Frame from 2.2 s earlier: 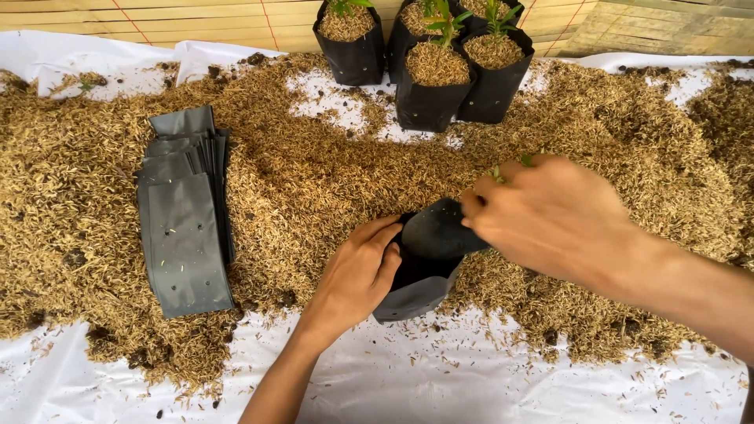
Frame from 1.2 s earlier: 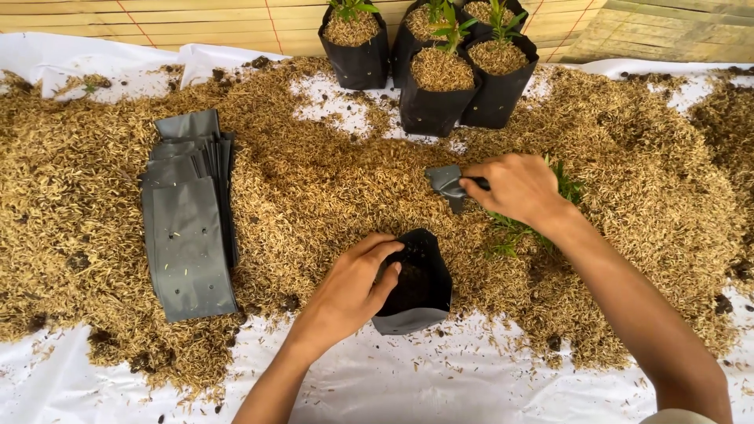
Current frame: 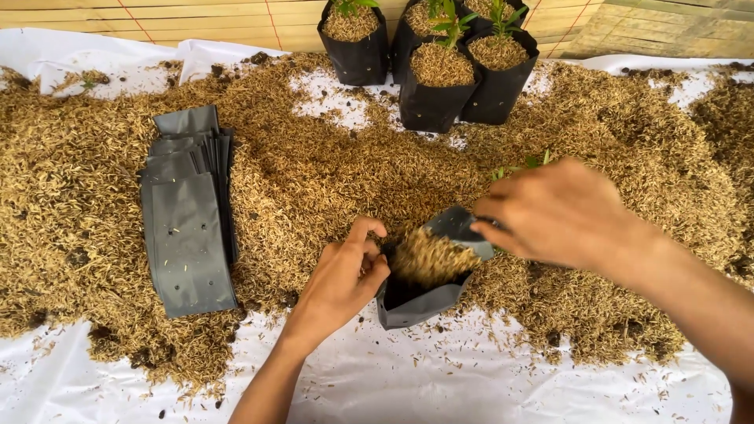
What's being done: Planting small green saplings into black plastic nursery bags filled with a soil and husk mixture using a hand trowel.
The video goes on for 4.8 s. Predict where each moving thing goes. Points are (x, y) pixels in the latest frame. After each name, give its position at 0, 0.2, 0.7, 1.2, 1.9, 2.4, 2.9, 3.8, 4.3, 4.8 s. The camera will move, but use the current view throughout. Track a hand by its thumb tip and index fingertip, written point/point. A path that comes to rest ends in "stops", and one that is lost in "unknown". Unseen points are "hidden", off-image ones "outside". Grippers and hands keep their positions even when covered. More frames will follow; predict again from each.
dark gray hand trowel: (462, 232) (447, 252) (529, 147) (502, 308) (444, 308) (457, 302) (475, 268) (472, 141) (450, 135) (484, 135)
left hand: (375, 272)/(382, 237) (373, 272)/(380, 234) (392, 246)/(398, 240) (397, 241)/(401, 236) (393, 241)/(403, 235) (392, 247)/(399, 238) (393, 254)/(396, 246) (392, 257)/(394, 250) (388, 257)/(391, 250) (394, 265)/(385, 231)
right hand: (482, 219)/(499, 209) (493, 222)/(487, 205) (500, 204)/(486, 180) (470, 285)/(468, 284) (434, 304)/(433, 299) (459, 300)/(450, 297) (475, 260)/(467, 256) (500, 140)/(492, 134) (469, 140)/(463, 132) (505, 141)/(496, 130)

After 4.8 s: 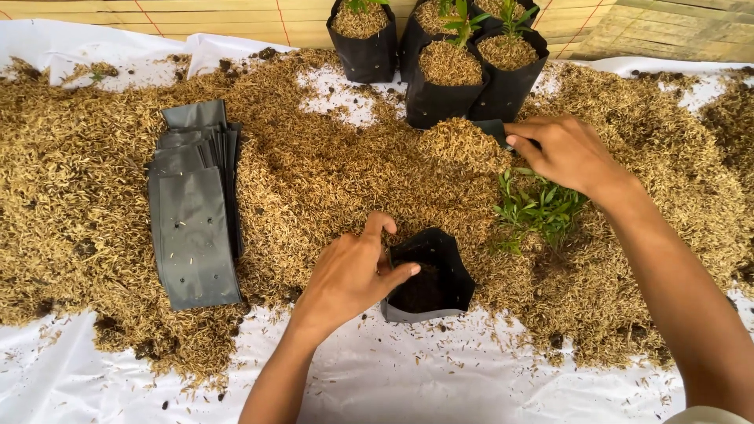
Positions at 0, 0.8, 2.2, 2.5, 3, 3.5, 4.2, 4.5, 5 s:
dark gray hand trowel: (492, 133) (472, 233) (490, 231) (530, 190) (456, 193) (446, 187) (486, 184) (487, 223) (492, 236)
left hand: (399, 264)/(390, 229) (382, 264)/(390, 230) (366, 271)/(388, 251) (380, 264)/(387, 250) (390, 251)/(396, 246) (392, 249)/(396, 243) (385, 241)/(392, 236) stops
right hand: (514, 140)/(505, 128) (524, 217)/(493, 191) (515, 237)/(521, 207) (556, 190)/(561, 168) (475, 198)/(472, 181) (462, 192)/(455, 174) (504, 196)/(493, 166) (511, 237)/(498, 198) (544, 212)/(511, 187)

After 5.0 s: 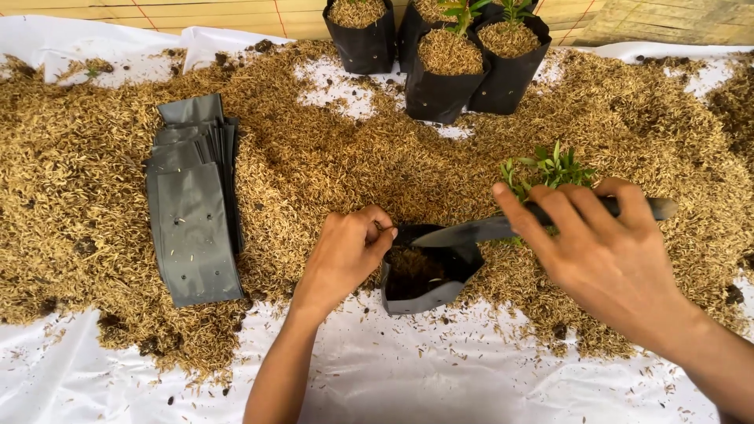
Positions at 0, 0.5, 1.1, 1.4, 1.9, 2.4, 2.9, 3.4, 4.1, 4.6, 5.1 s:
dark gray hand trowel: (488, 228) (560, 238) (460, 286) (459, 278) (454, 280) (471, 265) (458, 262) (457, 288) (471, 265) (463, 251) (447, 273)
left hand: (383, 237)/(390, 231) (392, 240)/(400, 233) (393, 236)/(401, 228) (395, 240)/(405, 232) (395, 240)/(404, 232) (392, 265)/(413, 227) (396, 250)/(407, 230) (387, 243)/(400, 224) (395, 327)/(402, 303) (383, 316)/(398, 322) (374, 303)/(397, 295)
right hand: (539, 203)/(505, 179) (504, 237)/(525, 211) (447, 286)/(444, 283) (449, 275)/(441, 269) (442, 275)/(434, 272) (465, 265)/(461, 262) (451, 262)/(447, 260) (444, 283)/(437, 282) (463, 268)/(462, 265) (457, 249)/(451, 234) (436, 271)/(426, 255)

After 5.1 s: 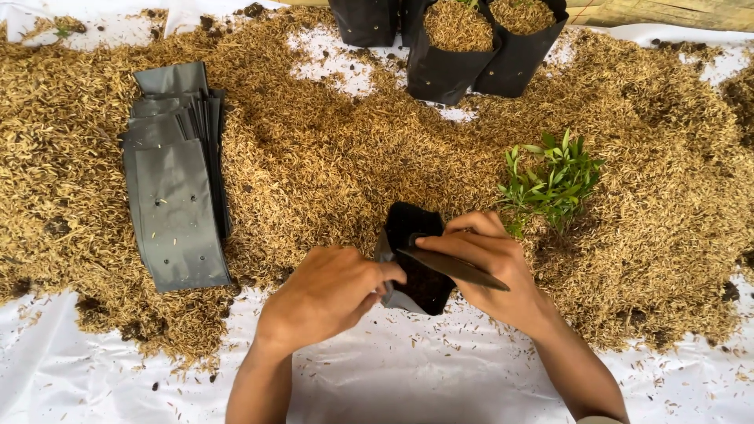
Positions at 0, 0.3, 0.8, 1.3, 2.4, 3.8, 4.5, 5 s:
dark gray hand trowel: (448, 264) (452, 273) (447, 275) (458, 280) (450, 269) (452, 265) (458, 301) (585, 220)
left hand: (370, 293)/(395, 285) (372, 283)/(377, 294) (365, 288)/(377, 289) (372, 294)/(397, 286) (413, 285)/(387, 276) (380, 254)/(371, 267) (369, 254)/(372, 264) (367, 253)/(372, 258)
right hand: (436, 261)/(426, 244) (440, 272)/(429, 256) (438, 281)/(425, 265) (450, 289)/(440, 278) (440, 281)/(431, 261) (435, 261)/(424, 251) (435, 296)/(422, 290) (528, 245)/(540, 222)

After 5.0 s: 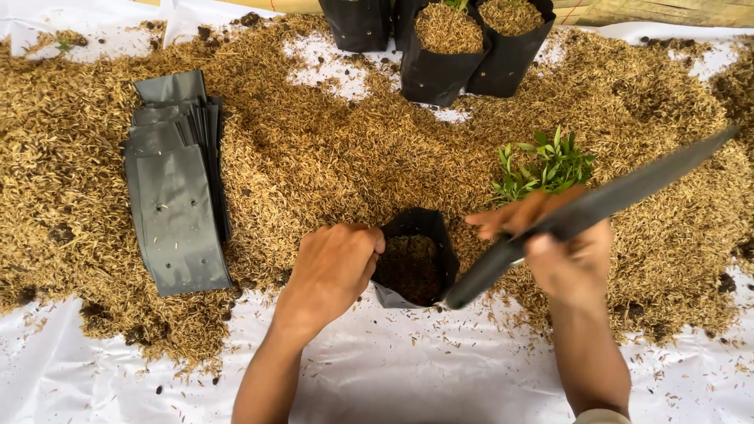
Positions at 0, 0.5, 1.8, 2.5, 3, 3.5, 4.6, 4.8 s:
dark gray hand trowel: (577, 216) (493, 138) (451, 123) (464, 118) (491, 164) (481, 214) (453, 130) (462, 119)
open black plastic nursery bag: (413, 258) (413, 258) (419, 254) (415, 257) (420, 262) (423, 274) (420, 263) (418, 263)
left hand: (365, 252)/(370, 258) (362, 250)/(374, 248) (387, 295)/(376, 252) (408, 298)/(374, 241) (419, 314)/(367, 242) (390, 253)/(390, 222) (383, 233)/(390, 228) (382, 233)/(389, 226)
right hand: (522, 241)/(533, 218) (521, 163)/(519, 155) (468, 125)/(465, 121) (489, 116)/(486, 116) (513, 158)/(507, 148) (498, 194)/(496, 170) (465, 125)/(467, 120) (481, 117)/(485, 114)

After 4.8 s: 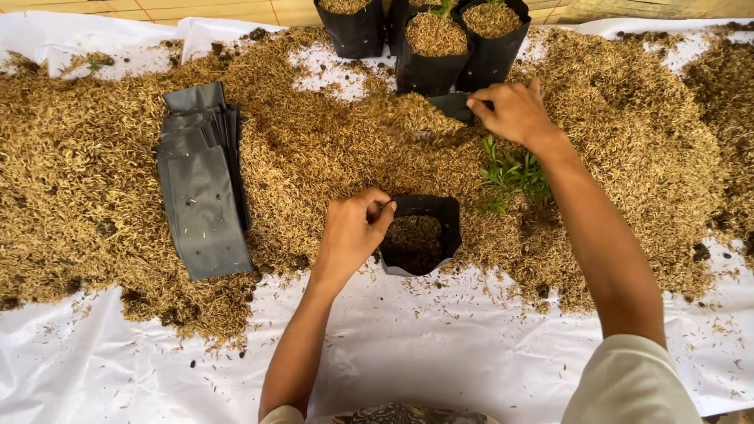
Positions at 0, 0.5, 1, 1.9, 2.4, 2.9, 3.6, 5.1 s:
dark gray hand trowel: (454, 107) (487, 155) (469, 201) (464, 220) (460, 225) (439, 218) (434, 224) (453, 235)
right hand: (471, 103)/(474, 102) (503, 149)/(505, 142) (486, 178)/(500, 162) (452, 216)/(455, 207) (453, 229)/(446, 223) (443, 221)/(435, 216) (442, 227)/(435, 225) (460, 244)/(455, 240)

